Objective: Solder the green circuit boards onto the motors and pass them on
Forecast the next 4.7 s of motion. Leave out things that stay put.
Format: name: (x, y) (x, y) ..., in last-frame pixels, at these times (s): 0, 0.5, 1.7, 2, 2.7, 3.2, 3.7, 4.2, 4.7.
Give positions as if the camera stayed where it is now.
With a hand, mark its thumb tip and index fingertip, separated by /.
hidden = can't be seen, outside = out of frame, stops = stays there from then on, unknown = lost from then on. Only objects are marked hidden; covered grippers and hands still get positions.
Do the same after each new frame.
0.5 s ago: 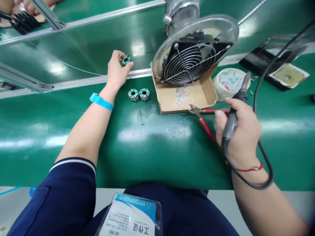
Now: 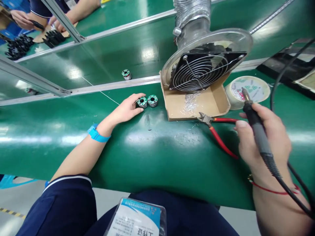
motor with green circuit board: (142, 102) (172, 137) (187, 151) (182, 140) (184, 134) (185, 134) stops
soldering iron: (257, 128) (251, 154) (217, 151) (221, 153) (193, 144) (247, 164) (240, 165) (236, 158) hidden
thin solder wire: (101, 92) (101, 92) (101, 92) (101, 92) (118, 107) (126, 89) (127, 96) (128, 96) (124, 96)
left hand: (144, 109)/(145, 96) (178, 151)/(173, 134) (197, 166)/(188, 145) (188, 148)/(181, 136) (165, 137)/(171, 128) (170, 133)/(181, 130) (174, 133)/(187, 127) (181, 137)/(189, 129) (183, 140)/(191, 125)
right hand: (236, 125)/(252, 102) (225, 148)/(235, 123) (193, 143)/(192, 125) (192, 143)/(198, 126) (189, 139)/(183, 128) (237, 157)/(233, 148) (227, 156)/(225, 148) (232, 153)/(228, 146) unknown

